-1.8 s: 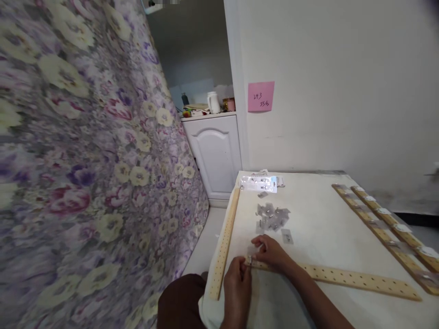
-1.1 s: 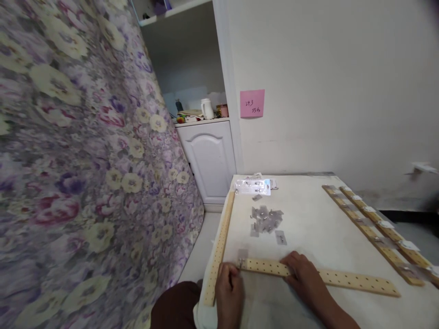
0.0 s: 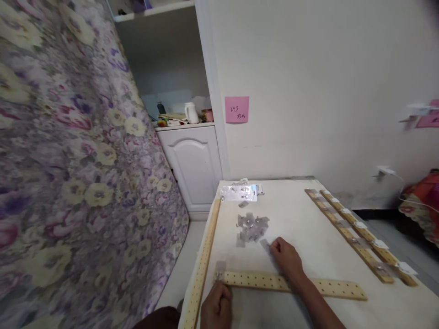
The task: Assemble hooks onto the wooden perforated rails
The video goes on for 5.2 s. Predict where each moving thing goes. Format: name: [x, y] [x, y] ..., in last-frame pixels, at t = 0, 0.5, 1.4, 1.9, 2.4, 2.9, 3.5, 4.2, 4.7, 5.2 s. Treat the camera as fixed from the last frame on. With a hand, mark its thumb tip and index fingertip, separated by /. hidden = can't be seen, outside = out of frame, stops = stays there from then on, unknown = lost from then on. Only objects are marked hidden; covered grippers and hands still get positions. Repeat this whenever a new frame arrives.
clear adhesive metal hook: [267, 245] [263, 274] [257, 294] [247, 289] [240, 278] stops
left hand: [226, 299]/[229, 306] [251, 291]/[252, 290] [254, 301]/[252, 312] [247, 302]/[244, 313] [236, 286]/[238, 299] [237, 285]/[241, 296] [237, 288]/[242, 297] stops
right hand: [274, 247]/[275, 253] [276, 280]/[274, 281] [270, 292]/[267, 289] [254, 285]/[242, 277] [242, 271]/[232, 265] [241, 270]/[232, 264] [242, 269]/[234, 267] [243, 270]/[235, 267] [241, 273]/[235, 268] [243, 278]/[236, 267]

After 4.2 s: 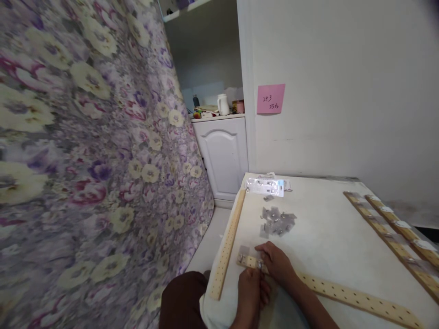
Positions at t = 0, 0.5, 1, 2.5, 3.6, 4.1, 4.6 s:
light wooden perforated rail: [322, 287] [322, 287] [322, 287] [319, 286] [309, 280] stops
clear adhesive metal hook: hidden hidden hidden [289, 220] [288, 215] [293, 224] [292, 245]
left hand: [259, 266]/[264, 278] [259, 268]/[265, 280] [258, 267]/[264, 279] [264, 273]/[262, 289] unknown
right hand: [265, 255]/[257, 251] [263, 257]/[257, 251] [265, 262]/[257, 251] [294, 284]/[288, 274] [293, 219]/[288, 214] [298, 229]/[294, 229] [299, 247]/[299, 249]

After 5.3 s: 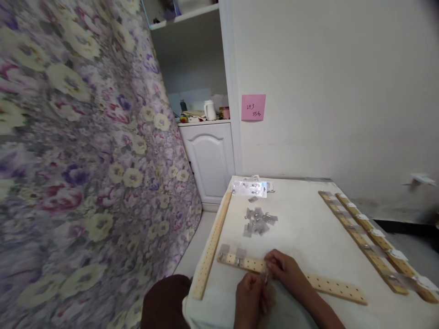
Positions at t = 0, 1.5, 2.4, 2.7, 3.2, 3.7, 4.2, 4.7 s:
clear adhesive metal hook: [265, 271] [258, 261] stops
left hand: [262, 273]/[262, 287] [256, 267]/[259, 281] [257, 265]/[258, 279] [258, 263]/[259, 277] [259, 265]/[260, 277] [259, 268]/[261, 280] stops
right hand: [270, 264]/[267, 266] [261, 260]/[255, 253] [262, 263]/[255, 252] [261, 262]/[255, 251] [261, 263]/[255, 251] [259, 265]/[255, 252] [259, 265]/[255, 252] [263, 255]/[257, 252]

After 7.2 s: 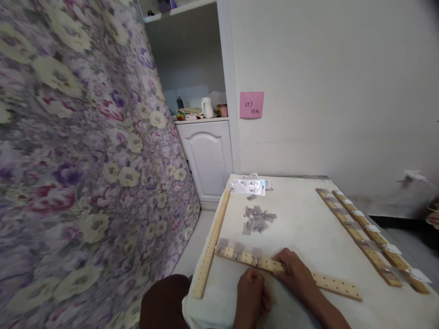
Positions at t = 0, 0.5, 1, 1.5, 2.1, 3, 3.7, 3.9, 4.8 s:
clear adhesive metal hook: hidden [260, 226] [257, 224] [280, 235] [294, 226] [283, 270] [293, 278] [288, 267] [280, 261]
right hand: [279, 274]/[275, 267] [278, 271]/[275, 264] [261, 230]/[261, 230] [285, 242]/[283, 246] [300, 233]/[298, 237] [293, 267]/[289, 269] [290, 269]/[290, 269] [287, 261]/[285, 258] [284, 258]/[280, 254]

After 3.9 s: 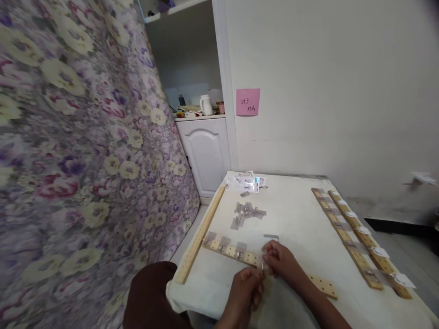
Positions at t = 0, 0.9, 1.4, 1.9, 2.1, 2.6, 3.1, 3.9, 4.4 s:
left hand: [262, 273]/[261, 279] [257, 265]/[258, 272] [257, 263]/[259, 272] [258, 262]/[260, 272] [258, 263]/[260, 272] [259, 263]/[260, 272] [261, 262]/[261, 273] [257, 267]/[257, 274] [262, 274]/[261, 282]
right hand: [265, 257]/[264, 254] [265, 254]/[262, 250] [264, 254]/[262, 251] [264, 260]/[262, 250] [265, 260]/[262, 250] [264, 260]/[262, 251] [265, 260]/[262, 252] [282, 243]/[276, 243] [280, 240]/[276, 239]

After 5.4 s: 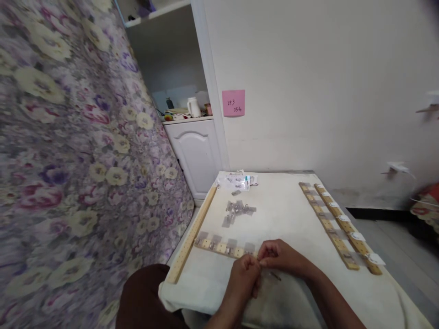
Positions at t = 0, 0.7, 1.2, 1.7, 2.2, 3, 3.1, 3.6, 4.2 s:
clear adhesive metal hook: [264, 266] [269, 256] stops
left hand: [260, 264]/[258, 271] [270, 267]/[272, 273] [269, 266]/[271, 272] [270, 265]/[272, 272] [271, 263]/[273, 273] [271, 267]/[273, 273] [272, 267]/[273, 273] [271, 267]/[273, 273] [268, 269]/[273, 275]
right hand: [263, 264]/[262, 262] [270, 249]/[268, 247] [272, 250]/[269, 249] [272, 251]/[269, 249] [273, 252]/[270, 249] [274, 261]/[269, 250] [274, 262]/[270, 250] [274, 262]/[270, 250] [275, 258]/[270, 245]

